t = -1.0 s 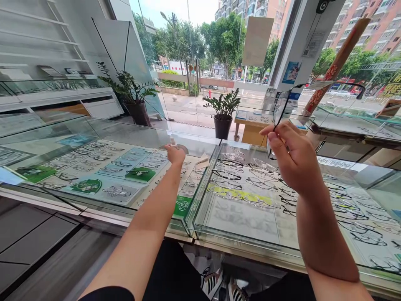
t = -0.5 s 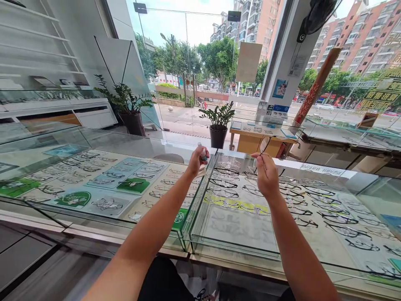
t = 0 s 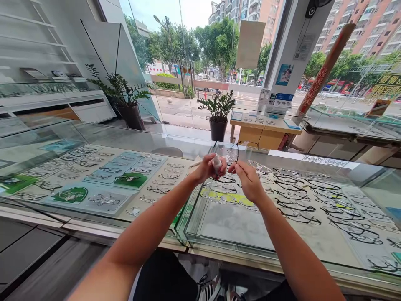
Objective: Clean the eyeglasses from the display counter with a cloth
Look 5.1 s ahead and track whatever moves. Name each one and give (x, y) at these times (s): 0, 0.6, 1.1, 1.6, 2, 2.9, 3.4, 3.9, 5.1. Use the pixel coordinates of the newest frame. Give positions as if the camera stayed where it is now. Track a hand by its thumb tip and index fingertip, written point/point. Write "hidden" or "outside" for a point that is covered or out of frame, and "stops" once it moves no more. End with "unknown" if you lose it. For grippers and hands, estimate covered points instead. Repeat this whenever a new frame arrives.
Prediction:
black-framed eyeglasses: (238, 161) (242, 157) (248, 156) (248, 156) (250, 156) (251, 154) (250, 154) (258, 151) (249, 154)
small spray bottle: (217, 165) (219, 167) (221, 168) (215, 161) (173, 147) (172, 151) stops
beige cleaning cloth: (196, 166) (196, 166) (196, 166) (196, 166) (196, 166) (196, 166) (199, 166) (209, 152) (236, 175)
left hand: (217, 153)/(219, 170) (224, 157)/(223, 171) (228, 163)/(222, 175) (218, 152)/(215, 163) (181, 150)/(177, 147) (199, 163)/(195, 154) (198, 160)/(195, 160) (207, 144)/(203, 144) (233, 159)/(230, 165)
right hand: (235, 165)/(229, 173) (238, 160)/(230, 169) (243, 156)/(235, 165) (244, 156)/(236, 164) (245, 156)/(236, 163) (245, 156)/(236, 163) (244, 156)/(236, 164) (253, 153)/(243, 158) (243, 157)/(234, 164)

